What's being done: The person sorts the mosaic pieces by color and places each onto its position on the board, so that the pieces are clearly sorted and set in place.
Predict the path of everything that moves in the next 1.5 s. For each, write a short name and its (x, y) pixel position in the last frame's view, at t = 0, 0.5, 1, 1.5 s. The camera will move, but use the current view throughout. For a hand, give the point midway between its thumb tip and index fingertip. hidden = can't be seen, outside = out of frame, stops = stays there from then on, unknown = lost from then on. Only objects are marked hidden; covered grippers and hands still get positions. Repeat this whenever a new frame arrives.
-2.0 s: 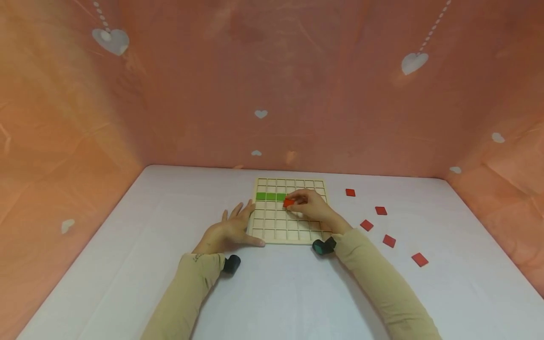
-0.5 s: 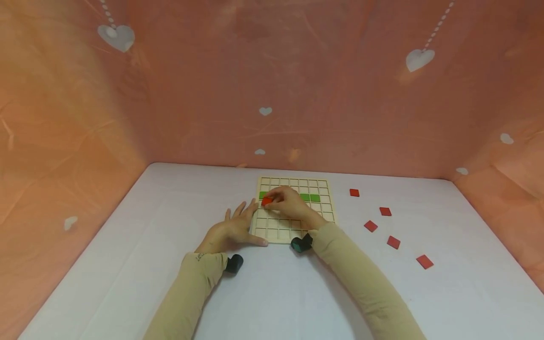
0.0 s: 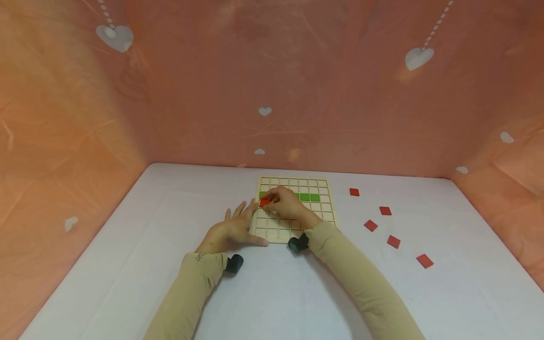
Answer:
right hand: (260, 203) (260, 203) (261, 202) (272, 201)

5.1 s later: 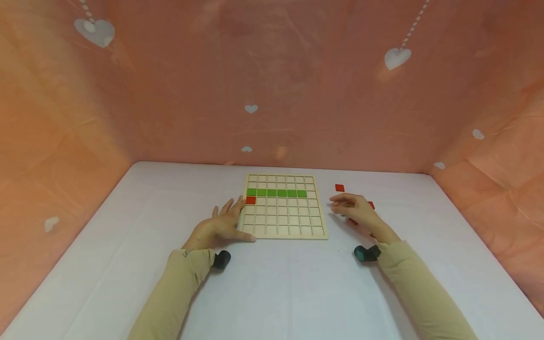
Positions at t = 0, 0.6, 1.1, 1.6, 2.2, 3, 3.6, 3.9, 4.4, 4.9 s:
red square mosaic tile: (352, 222) (352, 222) (352, 222) (352, 222) (354, 216) (354, 216) (350, 215) (345, 213) (336, 209) (324, 208)
right hand: (327, 205) (337, 206) (345, 209) (349, 216) (350, 217) (352, 218) (346, 217) (341, 215) (332, 210) (321, 207)

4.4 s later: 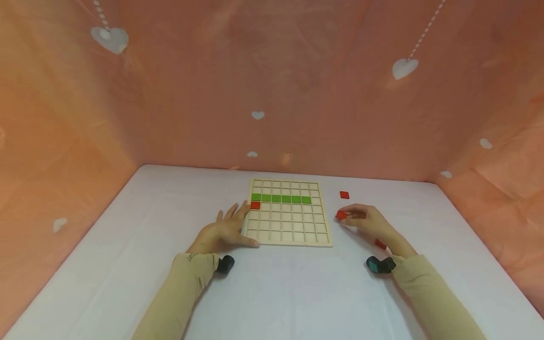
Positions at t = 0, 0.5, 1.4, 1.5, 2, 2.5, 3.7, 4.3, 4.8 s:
red square mosaic tile: (341, 215) (329, 213) (309, 208) (307, 207) (294, 204) (281, 204) (268, 205) stops
right hand: (337, 216) (326, 213) (306, 210) (304, 210) (290, 206) (277, 205) (265, 206) (263, 206) (268, 205)

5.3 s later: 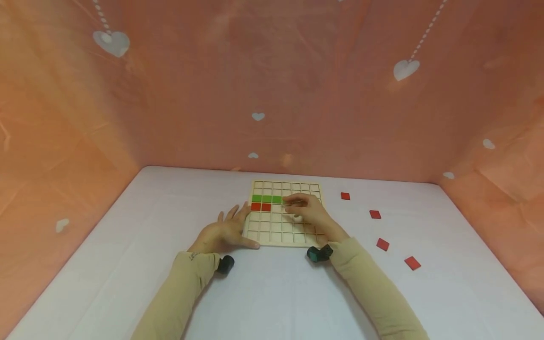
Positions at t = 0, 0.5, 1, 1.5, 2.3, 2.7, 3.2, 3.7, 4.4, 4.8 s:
red square mosaic tile: (345, 195) (345, 195) (345, 195) (345, 195) (345, 195) (345, 195) (345, 195) (344, 198) (343, 201) (342, 206)
right hand: (282, 205) (295, 205) (304, 205) (314, 200) (326, 193) (332, 192) (336, 194) (339, 198) (339, 202) (340, 207)

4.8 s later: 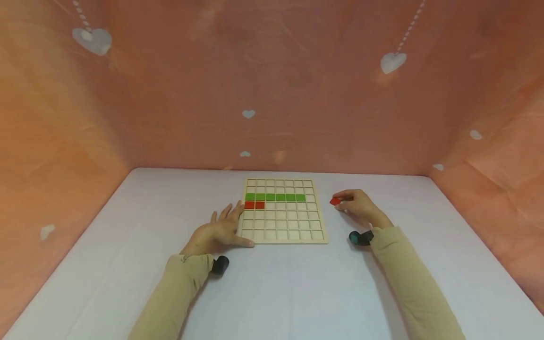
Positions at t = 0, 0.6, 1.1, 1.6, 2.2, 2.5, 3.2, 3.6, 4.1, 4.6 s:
red square mosaic tile: (335, 201) (327, 202) (321, 197) (312, 197) (302, 197) (295, 196) (283, 197) (280, 197) (273, 203) (271, 203)
right hand: (333, 203) (324, 203) (317, 197) (308, 197) (298, 196) (291, 197) (279, 197) (275, 198) (270, 202) (266, 203)

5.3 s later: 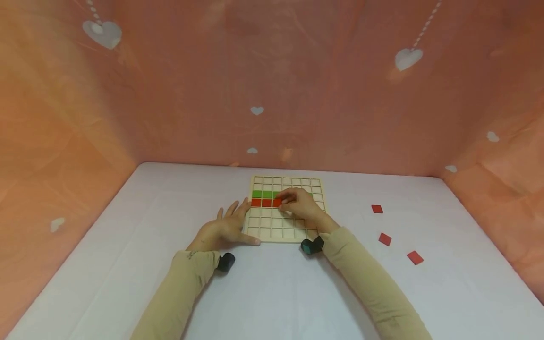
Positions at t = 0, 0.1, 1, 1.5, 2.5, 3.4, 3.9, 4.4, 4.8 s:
right hand: (274, 203) (274, 202) (283, 200) (298, 201) (319, 204) (338, 205) (346, 204) (356, 203) (362, 203)

